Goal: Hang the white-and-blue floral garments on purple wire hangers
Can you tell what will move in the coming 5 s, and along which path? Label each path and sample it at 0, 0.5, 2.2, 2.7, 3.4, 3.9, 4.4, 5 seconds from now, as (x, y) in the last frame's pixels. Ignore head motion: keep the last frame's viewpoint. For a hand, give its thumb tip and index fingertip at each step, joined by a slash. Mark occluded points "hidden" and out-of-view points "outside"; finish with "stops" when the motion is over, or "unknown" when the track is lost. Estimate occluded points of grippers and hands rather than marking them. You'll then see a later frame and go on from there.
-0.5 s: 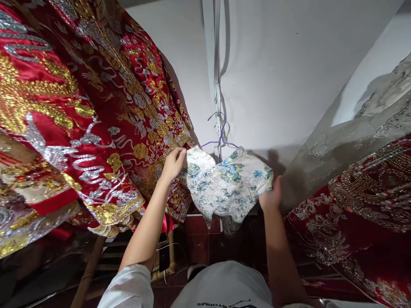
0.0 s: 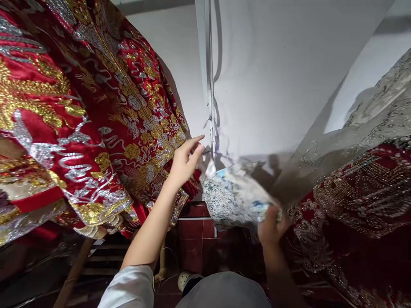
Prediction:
white-and-blue floral garment: (238, 197) (231, 232) (214, 187) (200, 188) (220, 187) (208, 192) (202, 196) (208, 185)
purple wire hanger: (215, 157) (202, 178) (211, 145) (209, 147) (212, 147) (209, 148) stops
left hand: (204, 147)/(205, 145) (202, 143)/(193, 164) (193, 186)/(191, 189) (175, 201)/(167, 199) (219, 218)/(219, 221) (219, 222)/(215, 226) (206, 166)/(207, 167) (171, 186)/(174, 189)
right hand: (270, 205)/(262, 198) (255, 249)/(228, 210) (228, 173)/(234, 169) (207, 197)/(209, 208) (220, 204)/(220, 214) (212, 157)/(210, 166) (210, 166)/(207, 175) (206, 199)/(206, 209)

